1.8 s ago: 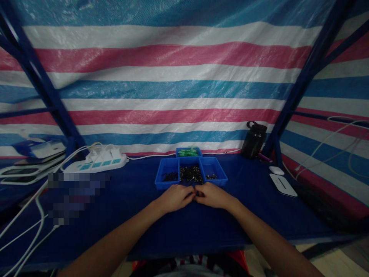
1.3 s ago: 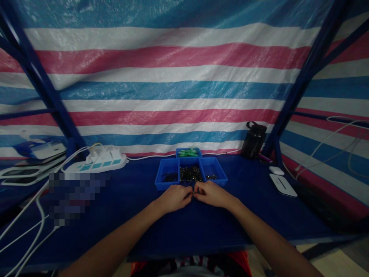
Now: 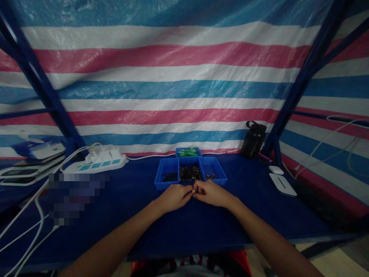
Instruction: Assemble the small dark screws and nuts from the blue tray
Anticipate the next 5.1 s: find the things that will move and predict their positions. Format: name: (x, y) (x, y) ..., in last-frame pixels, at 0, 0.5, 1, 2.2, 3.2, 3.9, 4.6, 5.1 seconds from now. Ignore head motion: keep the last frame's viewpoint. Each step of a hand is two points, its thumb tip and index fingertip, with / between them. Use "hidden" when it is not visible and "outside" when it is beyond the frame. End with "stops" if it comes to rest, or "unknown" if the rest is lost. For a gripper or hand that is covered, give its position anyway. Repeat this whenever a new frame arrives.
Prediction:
right hand: (195, 196)/(195, 194) (196, 194)/(196, 194) (196, 195)/(195, 194) (209, 171)/(211, 173) (196, 192)/(192, 186) (197, 193)/(192, 189) (197, 191)/(193, 187) (198, 191)/(197, 193)

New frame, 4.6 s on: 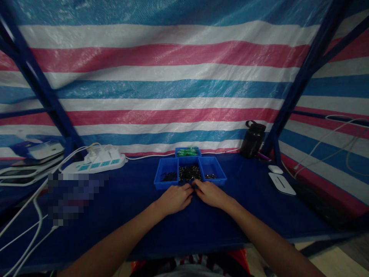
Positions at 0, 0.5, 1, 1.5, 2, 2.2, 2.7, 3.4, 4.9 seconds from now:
left hand: (192, 197)/(193, 194) (192, 196)/(193, 194) (190, 196)/(188, 196) (189, 195)/(189, 196) (191, 194)/(189, 195) (191, 193)/(189, 195) (191, 192)/(189, 194) (191, 192)/(189, 194) (189, 190)/(189, 193)
right hand: (197, 190)/(193, 186) (198, 191)/(196, 193) (197, 193)/(196, 194) (197, 193)/(196, 193) (196, 195)/(196, 195) (196, 194)/(196, 194) (195, 192)/(196, 193) (195, 190)/(196, 193) (195, 191)/(195, 190)

